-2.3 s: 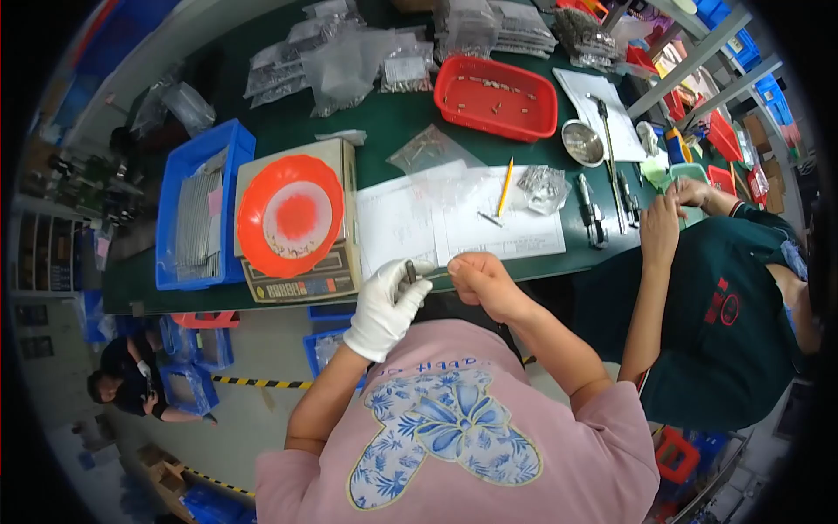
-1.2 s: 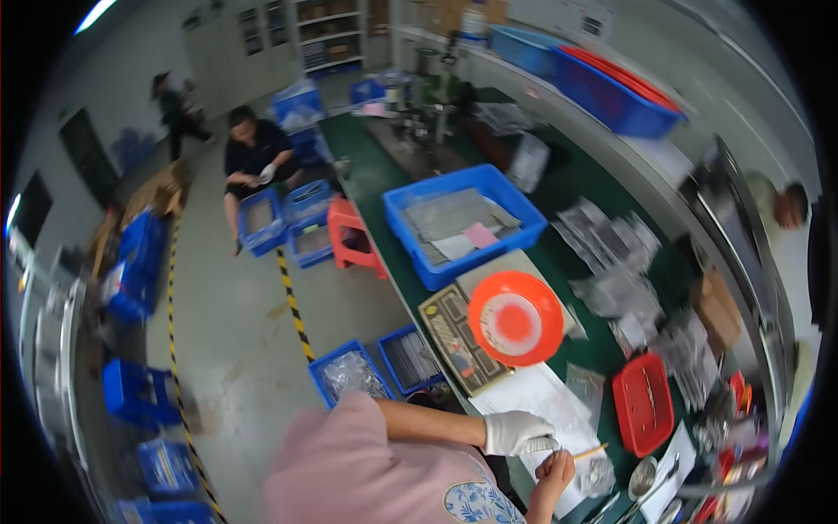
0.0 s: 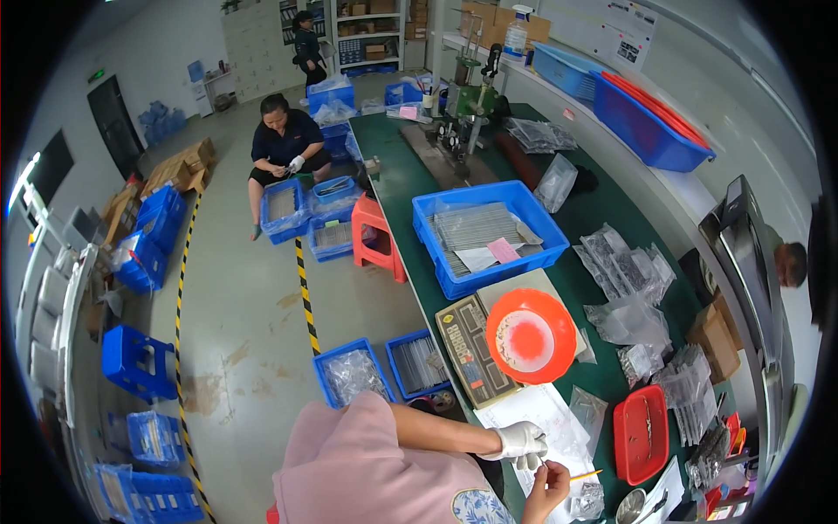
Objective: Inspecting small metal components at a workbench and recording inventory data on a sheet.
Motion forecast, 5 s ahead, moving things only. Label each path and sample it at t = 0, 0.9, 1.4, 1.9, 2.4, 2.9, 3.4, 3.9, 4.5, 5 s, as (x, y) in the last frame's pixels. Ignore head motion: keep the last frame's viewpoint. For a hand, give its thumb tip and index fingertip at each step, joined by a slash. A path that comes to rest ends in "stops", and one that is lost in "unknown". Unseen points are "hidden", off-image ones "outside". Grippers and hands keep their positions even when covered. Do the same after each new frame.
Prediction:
T-handled metal gauge tool: (534, 448) (532, 438) (527, 441) (526, 440) (525, 439) (525, 439) (508, 429) (481, 425) hidden hidden
small metal pin: (542, 461) (534, 465) (532, 465) (526, 464) (533, 469) (530, 466) (565, 470) (554, 474) (596, 466) (624, 458)
left hand: (546, 448)/(543, 453) (538, 449)/(537, 456) (532, 451)/(531, 456) (531, 449)/(530, 455) (531, 449)/(530, 454) (530, 449)/(530, 454) (517, 435)/(516, 440) (490, 432)/(489, 436) (481, 425)/(482, 430) (463, 417)/(465, 421)
right hand: (549, 468)/(547, 464) (533, 470)/(530, 469) (536, 473)/(537, 468) (523, 471)/(520, 469) (531, 471)/(533, 469) (529, 470)/(530, 469) (557, 475)/(560, 474) (547, 471)/(545, 477) (579, 478)/(577, 480) (614, 463)/(622, 462)

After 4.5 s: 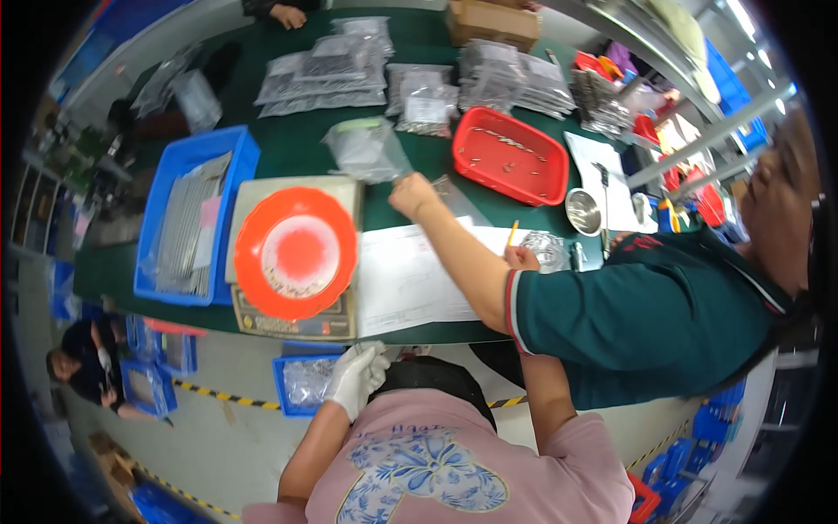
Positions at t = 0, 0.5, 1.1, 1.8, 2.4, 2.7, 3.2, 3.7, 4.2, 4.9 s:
T-handled metal gauge tool: hidden hidden (387, 346) (379, 346) (373, 347) (371, 346) (397, 318) (400, 325) (396, 321) (391, 321)
small metal pin: (507, 226) (523, 191) hidden hidden hidden hidden hidden hidden hidden hidden
small metal pin: hidden hidden hidden hidden hidden hidden (475, 312) (439, 346) (434, 344) (417, 343)
left hand: (372, 349)/(379, 348) (355, 364)/(361, 361) (394, 345)/(407, 346) (339, 353)/(353, 358) (372, 337)/(381, 338) (369, 331)/(376, 334) (409, 315)/(408, 320) (411, 331)/(417, 334) (406, 327)/(414, 330) (399, 323)/(402, 325)
right hand: (508, 250)/(508, 252) (520, 204)/(525, 194) (517, 328)/(521, 324) (464, 317)/(462, 318) (538, 263)/(537, 265) (531, 255)/(530, 255) (481, 322)/(484, 315) (448, 350)/(450, 346) (443, 351)/(444, 346) (425, 350)/(433, 353)

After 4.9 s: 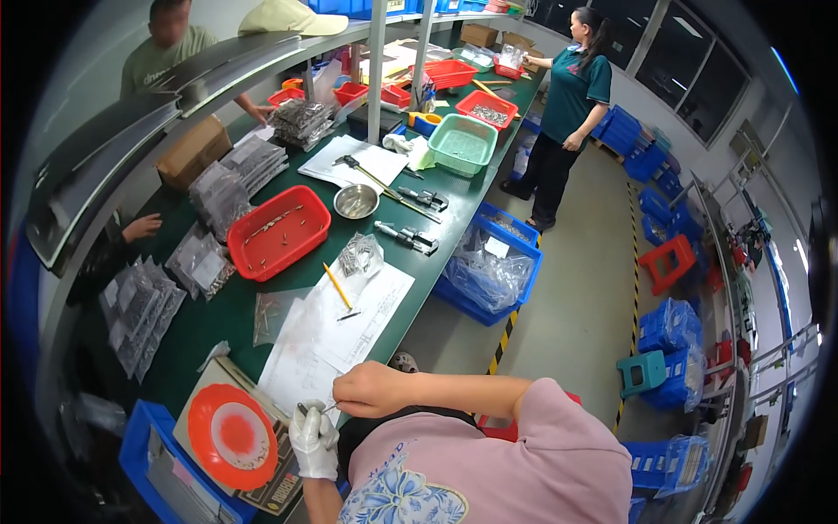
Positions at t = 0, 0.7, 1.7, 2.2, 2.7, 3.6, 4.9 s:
T-handled metal gauge tool: (308, 413) (308, 409) (332, 407) (324, 420) (345, 395) (367, 360) (335, 390)
small metal pin: (333, 406) (331, 404) (353, 395) (345, 409) (362, 387) (392, 355) (359, 378)
left hand: (311, 408)/(317, 407) (316, 409)/(320, 407) (341, 413)/(337, 398) (331, 420)/(327, 411) (348, 399)/(343, 380) (253, 326)/(240, 330) (333, 390)/(333, 380)
right hand: (340, 405)/(351, 400) (338, 404)/(350, 404) (353, 389)/(374, 398) (345, 401)/(362, 409) (366, 383)/(380, 393) (394, 350)/(410, 360) (363, 371)/(381, 379)

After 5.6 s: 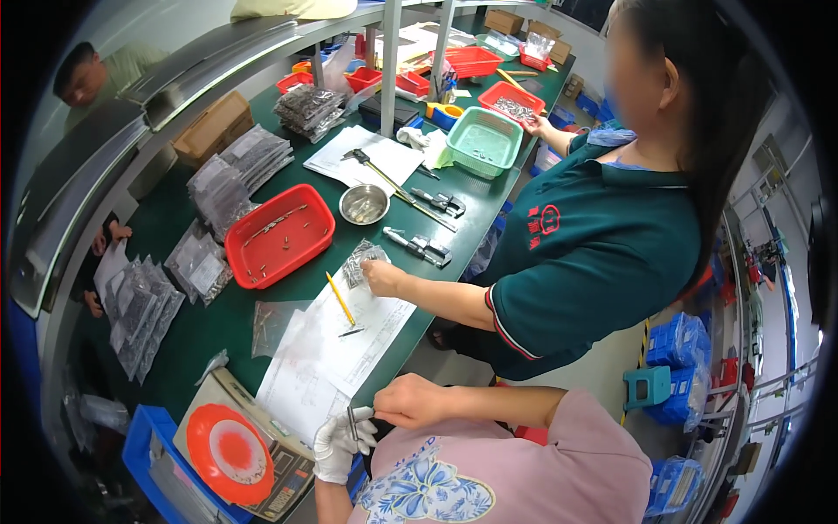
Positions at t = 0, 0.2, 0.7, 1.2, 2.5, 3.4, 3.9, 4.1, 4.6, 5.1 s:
T-handled metal gauge tool: (352, 423) (355, 416) (355, 411) (353, 415) (360, 414) (358, 348) (380, 390) (374, 396) (368, 411) (360, 410)
small metal pin: (372, 417) (374, 408) (372, 404) (371, 408) (379, 401) (382, 345) (395, 381) (387, 391) (382, 400) (378, 400)
left hand: (346, 422)/(360, 409) (357, 420)/(360, 409) (356, 421)/(347, 402) (352, 420)/(349, 408) (360, 425)/(368, 413) (306, 368)/(295, 360) (362, 380)/(376, 375) (369, 411)/(379, 405) (359, 414)/(359, 401) (366, 427)/(361, 407)
right hand: (379, 409)/(394, 408) (378, 406)/(396, 407) (376, 403)/(389, 407) (374, 406)/(389, 412) (380, 395)/(400, 404) (383, 339)/(398, 352) (401, 379)/(413, 381) (389, 387)/(404, 396) (383, 395)/(400, 403) (383, 399)/(395, 405)

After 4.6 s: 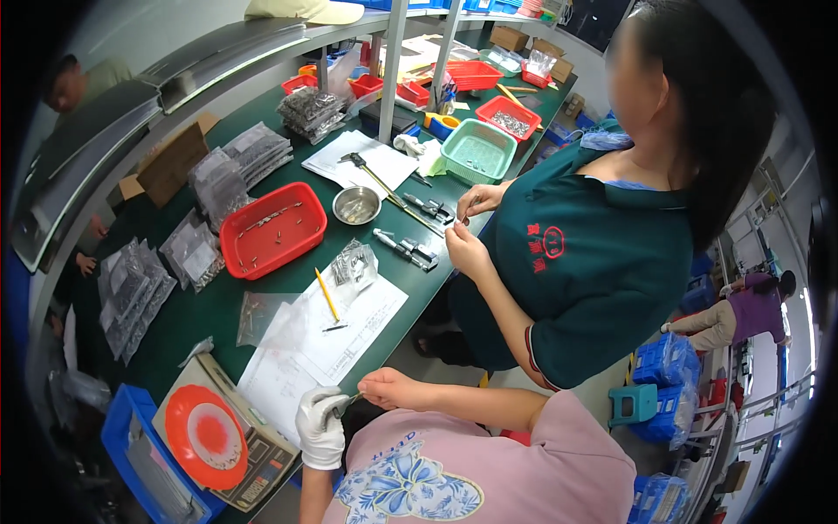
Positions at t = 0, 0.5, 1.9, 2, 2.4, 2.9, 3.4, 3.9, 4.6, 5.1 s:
T-handled metal gauge tool: (344, 403) (336, 402) (329, 409) (332, 416) (326, 404) (328, 409) (344, 392) (327, 394) (325, 402) (336, 411)
right hand: (360, 389)/(376, 399) (359, 393)/(371, 401) (354, 397)/(373, 404) (355, 400)/(371, 401) (355, 395)/(370, 398) (353, 397)/(370, 406) (363, 376)/(387, 387) (358, 390)/(375, 395) (353, 398)/(364, 400) (360, 403)/(358, 399)

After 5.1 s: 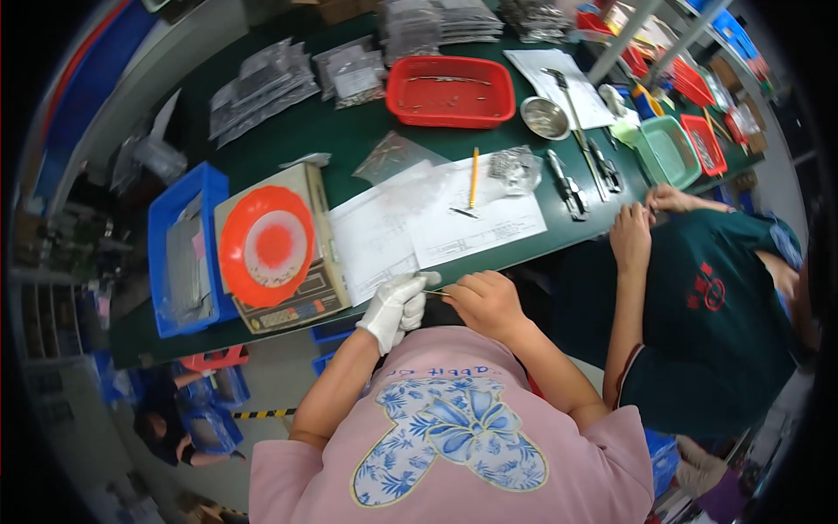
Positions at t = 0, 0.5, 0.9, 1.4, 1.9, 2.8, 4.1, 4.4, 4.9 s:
T-handled metal gauge tool: (422, 291) (406, 281) (410, 280) (409, 283) (407, 287) (376, 246) (399, 277) stops
small metal pin: (443, 293) (440, 286) (445, 285) (441, 281) (439, 281) (405, 235) (436, 269) stops
left hand: (421, 279)/(435, 282) (417, 278)/(425, 284) (420, 277)/(429, 283) (417, 276)/(427, 279) (412, 276)/(421, 280) (379, 234)/(390, 237) (406, 266)/(415, 271) stops
right hand: (451, 298)/(454, 293) (448, 287)/(450, 288) (450, 288)/(449, 288) (449, 281)/(448, 280) (446, 283)/(443, 277) (413, 231)/(414, 238) (440, 267)/(439, 270) stops

